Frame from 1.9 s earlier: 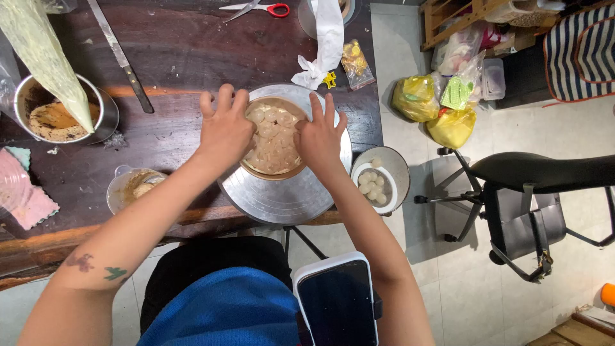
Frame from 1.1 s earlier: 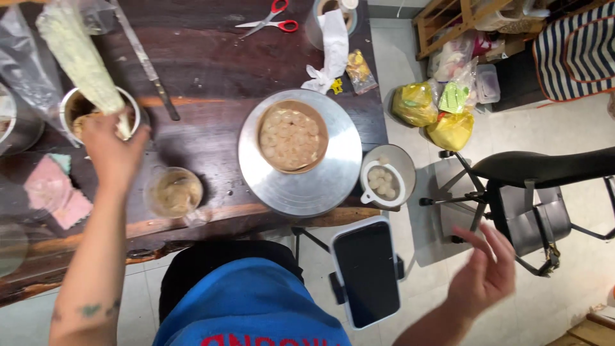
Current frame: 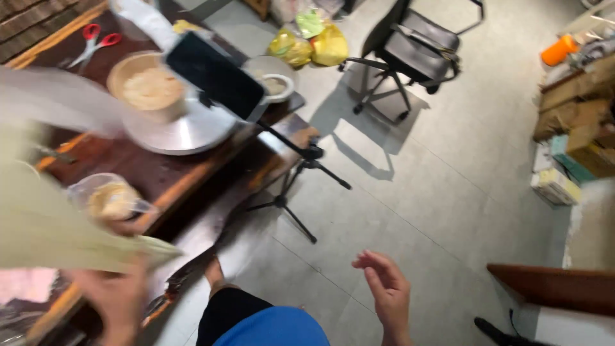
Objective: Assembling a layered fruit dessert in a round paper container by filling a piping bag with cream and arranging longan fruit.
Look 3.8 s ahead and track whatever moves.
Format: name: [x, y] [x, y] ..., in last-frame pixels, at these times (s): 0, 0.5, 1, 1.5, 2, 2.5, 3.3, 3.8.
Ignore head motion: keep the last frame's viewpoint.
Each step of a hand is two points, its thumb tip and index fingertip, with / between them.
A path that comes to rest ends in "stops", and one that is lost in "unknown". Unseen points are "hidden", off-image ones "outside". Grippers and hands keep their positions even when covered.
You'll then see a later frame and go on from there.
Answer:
clear piping bag with cream: [53, 216] [517, 321] [559, 202] [611, 117] [591, 33] outside outside outside
left hand: [140, 250]/[109, 235] [418, 299]/[447, 266] [530, 195]/[517, 192] [561, 117]/[562, 130] [572, 20]/[581, 27] outside outside outside
right hand: [368, 268]/[366, 253] [552, 335]/[510, 303] [556, 212]/[539, 205] outside/[595, 123] [574, 54]/[559, 58] outside outside outside

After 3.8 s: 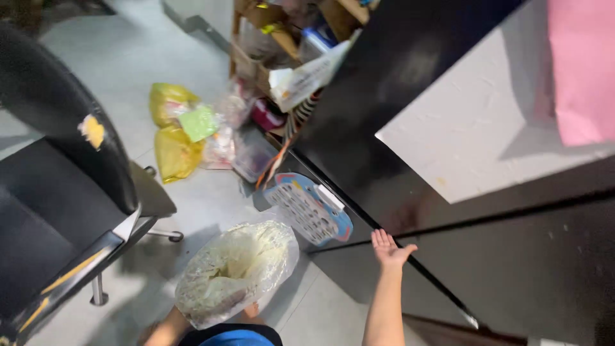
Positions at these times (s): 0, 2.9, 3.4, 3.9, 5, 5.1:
clear piping bag with cream: [236, 269] hidden hidden hidden outside outside
steel pot of cream: hidden outside outside [547, 63] outside outside
dark upper-left refrigerator door: [423, 125] [205, 75] stops
right hand: [419, 248]/[387, 231] outside unknown

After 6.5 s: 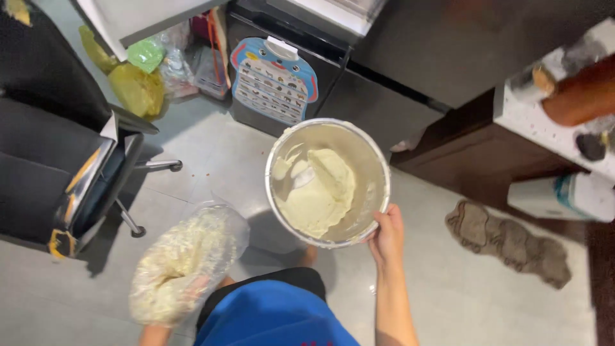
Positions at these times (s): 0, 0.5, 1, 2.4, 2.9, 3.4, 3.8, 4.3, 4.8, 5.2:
clear piping bag with cream: [186, 262] [363, 209] [443, 166] hidden hidden hidden hidden [537, 143] [539, 149] [515, 157]
steel pot of cream: [328, 183] [483, 200] [536, 146] [555, 95] stops
yellow spatula with grey handle: hidden hidden hidden outside outside outside outside outside [609, 106] [607, 97]
left hand: [201, 277]/[188, 249] [373, 221]/[367, 196] [450, 175]/[447, 157] unknown
right hand: [379, 213]/[380, 211] [510, 244]/[511, 242] [547, 184]/[548, 184] outside/[610, 134] outside outside outside/[607, 90] [583, 113]/[576, 110] [565, 123]/[558, 119] [570, 112]/[562, 113]

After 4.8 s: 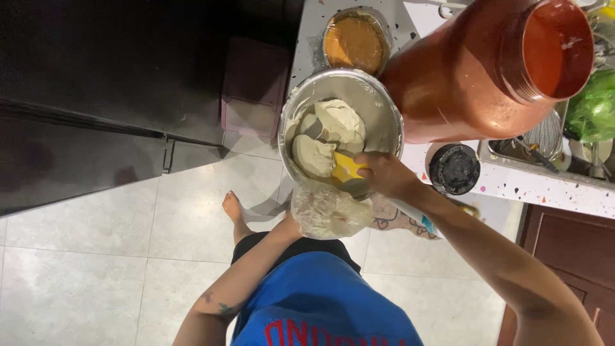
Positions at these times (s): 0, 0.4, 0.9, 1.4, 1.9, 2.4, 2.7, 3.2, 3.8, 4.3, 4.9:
clear piping bag with cream: [330, 210] [327, 198] [306, 218] [295, 231] [297, 223] [278, 217] [265, 220] [231, 219] [229, 225] [228, 236] [291, 201]
yellow spatula with grey handle: [384, 183] [364, 177] [441, 207] [417, 272] [375, 257] [396, 284] [439, 312] [587, 50] [613, 126] stops
left hand: [331, 211]/[333, 195] [321, 209]/[322, 191] [320, 236]/[320, 196] [327, 252]/[329, 205] [341, 239]/[340, 220] [303, 235]/[307, 220] [280, 215]/[285, 201] [232, 218]/[221, 200] [211, 248]/[214, 204] [202, 253]/[205, 216] [284, 242]/[247, 203]
right hand: [361, 172]/[356, 161] [356, 164]/[353, 158] [445, 198]/[434, 184] [408, 245]/[394, 234] [359, 228]/[356, 220] [382, 249]/[375, 239] [432, 274]/[420, 243] [550, 69]/[573, 49] [430, 162]/[419, 158] [308, 185]/[303, 177] [293, 244]/[278, 206]

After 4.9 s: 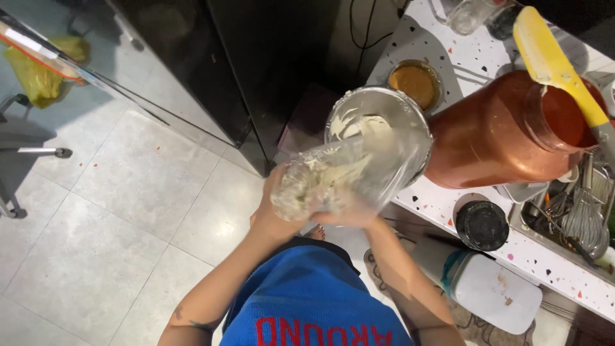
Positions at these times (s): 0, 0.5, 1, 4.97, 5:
clear piping bag with cream: [332, 178] [415, 229] [454, 244] outside outside
steel pot of cream: [379, 133] [379, 133] [372, 146] hidden hidden
left hand: [317, 202]/[297, 166] [380, 235]/[366, 169] [334, 172]/[330, 160] unknown
right hand: [320, 220]/[318, 183] [386, 218]/[387, 200] [495, 238]/[463, 226] outside outside

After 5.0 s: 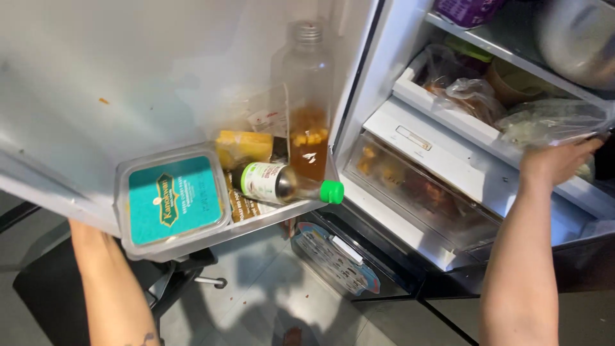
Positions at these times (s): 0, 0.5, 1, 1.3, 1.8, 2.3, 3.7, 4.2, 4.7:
clear piping bag with cream: [553, 130] [591, 207] hidden hidden hidden hidden hidden hidden hidden
dark upper-left refrigerator door: [187, 125] [239, 164] [434, 213] [396, 188] stops
white paper tissue: hidden hidden hidden [296, 132] [296, 132] [296, 132] [296, 132] [296, 132] [271, 156]
left hand: outside/[30, 269] [102, 294]/[134, 238] outside outside outside outside [45, 304]/[31, 295] unknown
right hand: [533, 146]/[594, 132] [476, 278]/[492, 270] outside [484, 266]/[472, 254] [511, 216]/[498, 215] [449, 254]/[441, 243] [258, 240]/[264, 227] [272, 153]/[303, 142] [250, 179]/[263, 177]

